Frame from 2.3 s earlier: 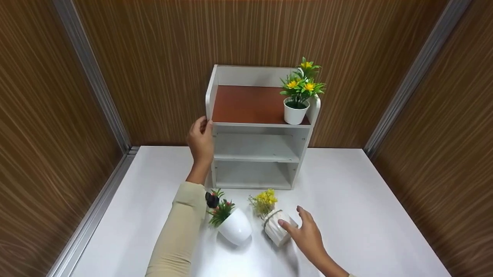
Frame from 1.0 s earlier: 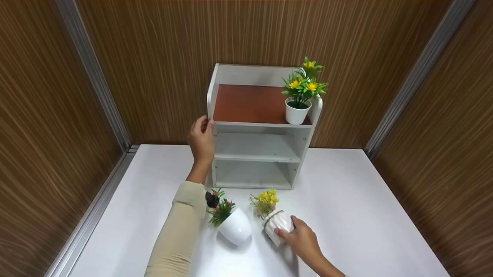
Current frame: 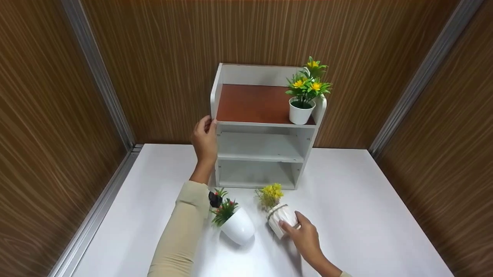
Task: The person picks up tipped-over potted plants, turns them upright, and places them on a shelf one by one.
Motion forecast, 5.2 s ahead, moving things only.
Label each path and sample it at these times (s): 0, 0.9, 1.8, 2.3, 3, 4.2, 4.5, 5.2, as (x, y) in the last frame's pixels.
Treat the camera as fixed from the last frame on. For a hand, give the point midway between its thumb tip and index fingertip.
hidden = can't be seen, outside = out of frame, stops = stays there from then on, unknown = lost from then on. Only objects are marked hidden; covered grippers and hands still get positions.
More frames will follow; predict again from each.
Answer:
yellow and pink flowers in ribbed white pot: (279, 212) (286, 216) (291, 221) stops
right hand: (292, 214) (301, 223) (302, 229) (299, 231) (295, 224) stops

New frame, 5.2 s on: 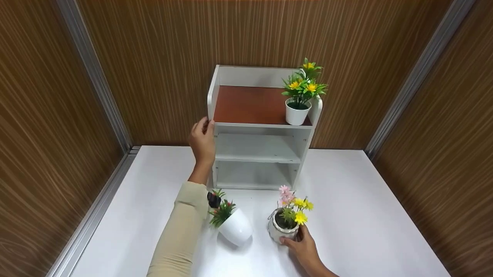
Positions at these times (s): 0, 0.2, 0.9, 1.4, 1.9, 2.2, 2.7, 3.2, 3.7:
yellow and pink flowers in ribbed white pot: (286, 220) (286, 220) (284, 218) (285, 215) (287, 206) (289, 198) (289, 182) (288, 166) (285, 145)
right hand: (291, 225) (291, 225) (291, 223) (292, 219) (294, 211) (295, 203) (296, 189) (296, 174) (293, 154)

